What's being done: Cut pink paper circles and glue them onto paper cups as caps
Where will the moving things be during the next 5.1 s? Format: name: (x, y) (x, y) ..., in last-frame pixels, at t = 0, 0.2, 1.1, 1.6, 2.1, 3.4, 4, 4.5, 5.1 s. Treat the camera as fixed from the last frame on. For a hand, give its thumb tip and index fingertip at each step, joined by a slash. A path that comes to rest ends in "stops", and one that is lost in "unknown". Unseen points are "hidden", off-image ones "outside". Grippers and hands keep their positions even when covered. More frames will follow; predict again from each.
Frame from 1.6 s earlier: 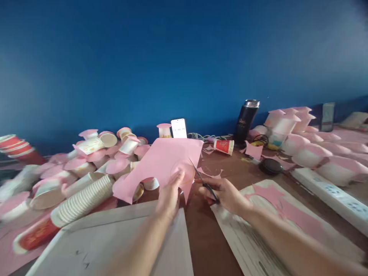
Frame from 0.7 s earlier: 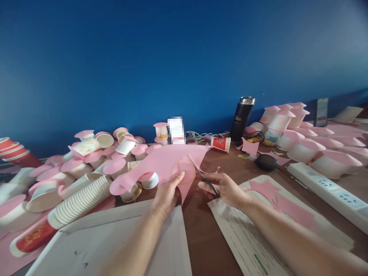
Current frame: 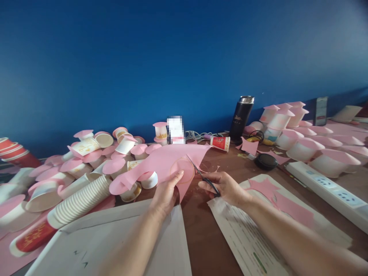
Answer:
large pink paper sheet: (163, 161) (164, 160) (172, 157) (174, 157) (182, 154) (183, 153) (189, 160) (191, 159) (192, 161)
left hand: (184, 170)/(184, 168) (184, 170)/(185, 167) (180, 168)/(181, 169) (181, 169)/(184, 169) (184, 171)/(186, 172) (182, 171)/(184, 169) (182, 171)/(178, 173) (182, 170)/(181, 167) (179, 169)/(180, 167)
right hand: (199, 182)/(199, 188) (199, 183)/(199, 187) (199, 185)/(203, 191) (199, 186)/(201, 191) (198, 184)/(205, 191) (200, 188)/(210, 192) (201, 189)/(212, 194) (202, 189)/(214, 194) (202, 189)/(215, 194)

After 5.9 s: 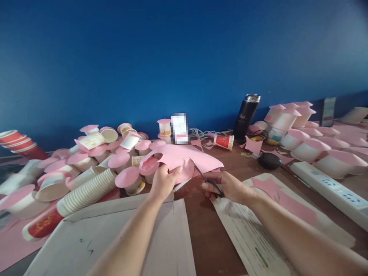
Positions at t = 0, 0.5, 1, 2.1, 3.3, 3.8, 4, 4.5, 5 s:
large pink paper sheet: (185, 155) (184, 155) (182, 155) (185, 162) hidden (202, 165) (203, 164) (207, 164) (207, 163)
pink paper circle: (182, 170) (181, 172) (179, 172) (178, 172) hidden (184, 178) stops
right hand: (202, 186)/(204, 190) (204, 185)/(203, 182) (205, 192)/(207, 183) (208, 190)/(206, 191) (206, 185)/(204, 188) (205, 187)/(209, 191) (206, 187)/(209, 191) (207, 188)/(214, 193) (209, 189)/(211, 193)

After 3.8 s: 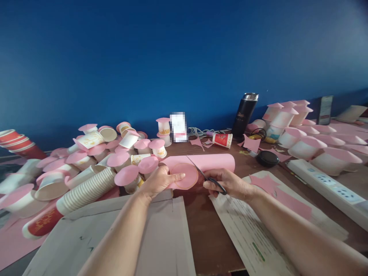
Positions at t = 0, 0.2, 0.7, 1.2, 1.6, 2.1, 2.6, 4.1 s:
black-handled scissors: (207, 178) (207, 178) (209, 178) (210, 179) (210, 179) (210, 169) (204, 174) (204, 175)
large pink paper sheet: (201, 163) (202, 162) (205, 161) (206, 161) (206, 161) (207, 159) (210, 157) (217, 159)
pink paper circle: (183, 176) (184, 175) (184, 176) (184, 177) (183, 176) (185, 163) (184, 162) (183, 165)
left hand: (183, 175)/(168, 178) (184, 176)/(171, 178) (186, 176)/(183, 176) (185, 176)/(185, 170) (184, 176)/(183, 172) (180, 167)/(182, 165) (191, 165)/(192, 166) (187, 166)/(187, 176)
right hand: (204, 184)/(207, 188) (205, 184)/(208, 189) (206, 185)/(213, 190) (207, 186)/(210, 190) (207, 186)/(210, 191) (207, 174)/(209, 180) (198, 178)/(198, 179) (201, 179)/(205, 186)

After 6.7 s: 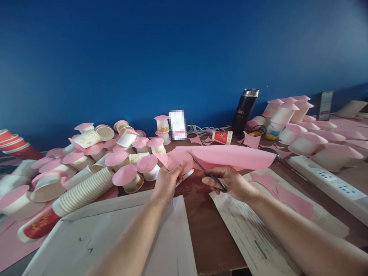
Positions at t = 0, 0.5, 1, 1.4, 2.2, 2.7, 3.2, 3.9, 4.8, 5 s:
large pink paper sheet: (227, 156) (229, 157) (237, 159) (241, 159) (236, 157) (232, 156) (234, 154) (227, 149) stops

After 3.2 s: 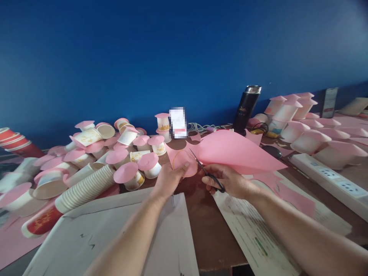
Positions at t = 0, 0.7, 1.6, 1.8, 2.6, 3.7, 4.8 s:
large pink paper sheet: (236, 152) (229, 146) (228, 146) (228, 147) (230, 144) (230, 142) (228, 140)
pink paper circle: (185, 163) (186, 164) (186, 164) (186, 164) (184, 162) (183, 161) (179, 158)
left hand: (188, 166)/(183, 173) (190, 165)/(184, 172) (190, 166)/(182, 171) (189, 166)/(181, 172) (187, 161)/(180, 169) (187, 161)/(187, 164) (182, 158)/(183, 158)

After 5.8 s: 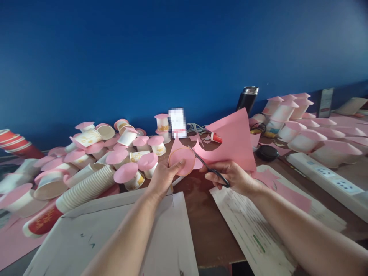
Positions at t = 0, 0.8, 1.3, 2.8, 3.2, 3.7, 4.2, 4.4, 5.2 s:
black-handled scissors: (210, 169) (210, 169) (211, 169) (223, 154) (220, 155) (203, 173) stops
large pink paper sheet: (231, 143) (232, 144) (233, 144) (231, 144) (223, 152) (212, 159) stops
left hand: (186, 161)/(186, 159) (183, 159)/(186, 156) (180, 159)/(184, 156) (178, 156)/(179, 156) (179, 158)/(179, 155) (182, 160)/(181, 156) (184, 162)/(184, 158) stops
right hand: (206, 176)/(200, 173) (206, 176)/(200, 172) (206, 176)/(200, 172) (222, 149)/(215, 152) (218, 153)/(210, 157) (196, 178)/(195, 176) stops

